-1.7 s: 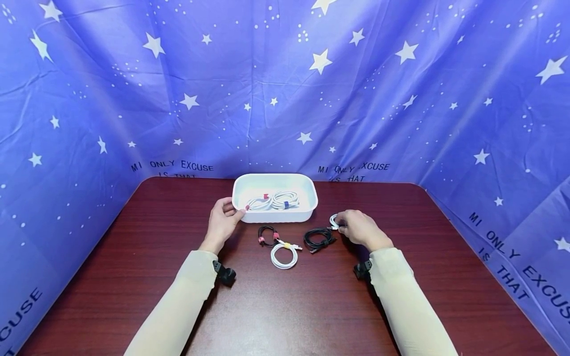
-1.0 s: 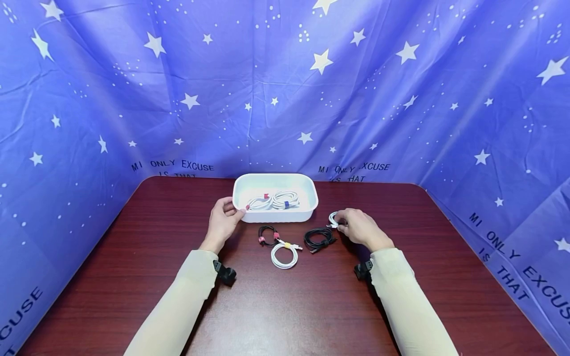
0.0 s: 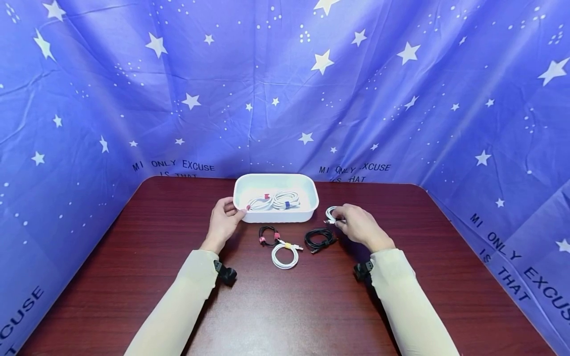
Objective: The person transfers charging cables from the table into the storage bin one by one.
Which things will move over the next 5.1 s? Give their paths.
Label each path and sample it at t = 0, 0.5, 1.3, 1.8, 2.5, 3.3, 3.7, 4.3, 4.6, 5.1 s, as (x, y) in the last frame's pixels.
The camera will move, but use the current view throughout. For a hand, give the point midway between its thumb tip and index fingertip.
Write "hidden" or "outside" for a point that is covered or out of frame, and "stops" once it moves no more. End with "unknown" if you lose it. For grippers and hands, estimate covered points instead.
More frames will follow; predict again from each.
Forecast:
coiled white charging cable: (333, 215) (332, 212) (327, 204) (318, 199) (306, 195) (293, 193) (290, 194) (288, 197) stops
right hand: (342, 223) (341, 222) (334, 214) (325, 207) (311, 202) (302, 199) stops

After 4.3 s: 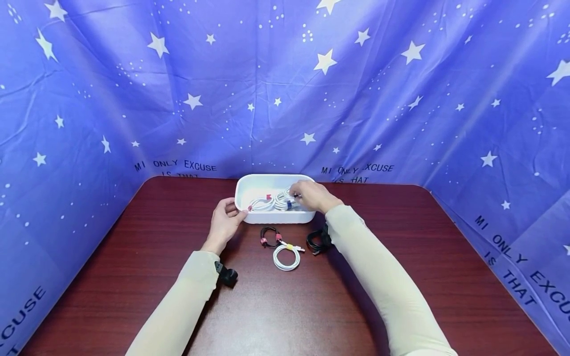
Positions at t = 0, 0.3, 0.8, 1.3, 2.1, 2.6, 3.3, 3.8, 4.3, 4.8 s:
right hand: (301, 199) (301, 200) (300, 202) (299, 202) (298, 200) (301, 203) (307, 207) (314, 211) (320, 218) (321, 224)

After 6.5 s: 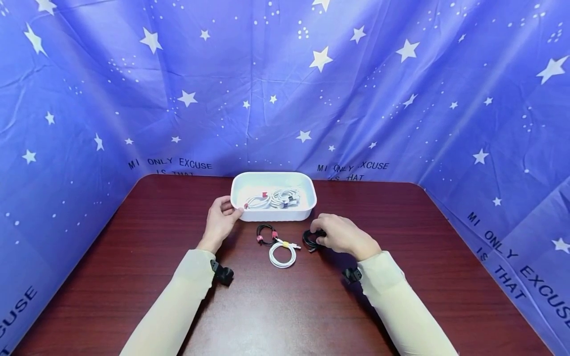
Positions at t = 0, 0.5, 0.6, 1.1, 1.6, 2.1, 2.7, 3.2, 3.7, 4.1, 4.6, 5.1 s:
coiled black charging cable: (315, 237) (315, 238) (315, 238) (315, 238) (314, 236) (314, 235) (313, 233) (314, 225) (309, 220) (306, 216) (298, 209) (283, 195)
right hand: (323, 239) (325, 241) (325, 242) (328, 249) (328, 247) (327, 245) (327, 241) (326, 235) (319, 230) (317, 227) (309, 220) (294, 205)

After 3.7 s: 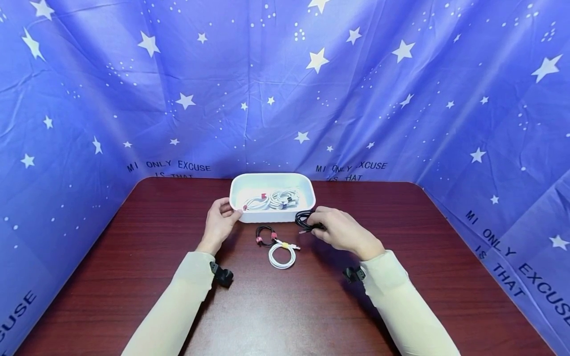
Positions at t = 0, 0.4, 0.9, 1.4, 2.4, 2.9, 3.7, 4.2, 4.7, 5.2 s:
coiled black charging cable: (308, 221) (305, 217) (296, 209) (281, 196) (259, 190) (252, 192) stops
right hand: (318, 231) (315, 227) (307, 220) (292, 205) (272, 197) (264, 197) (265, 199) (265, 199) (267, 198) (273, 195)

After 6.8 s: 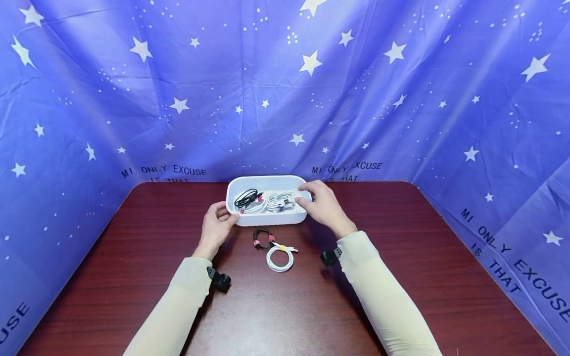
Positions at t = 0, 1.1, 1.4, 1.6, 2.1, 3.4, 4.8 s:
right hand: (305, 194) (315, 193) (316, 195) (316, 196) (314, 201) stops

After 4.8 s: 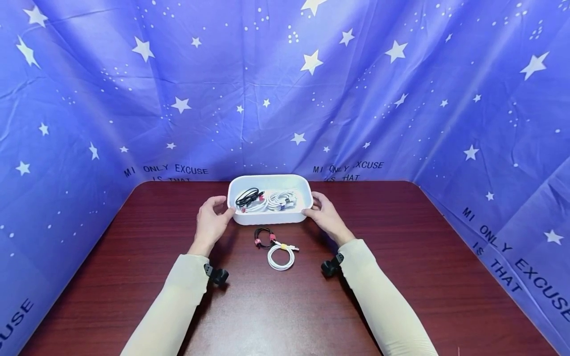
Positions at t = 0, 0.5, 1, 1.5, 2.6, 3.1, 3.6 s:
left hand: (236, 203) (244, 202) (265, 220) (279, 234) (289, 247) (292, 250) (291, 252)

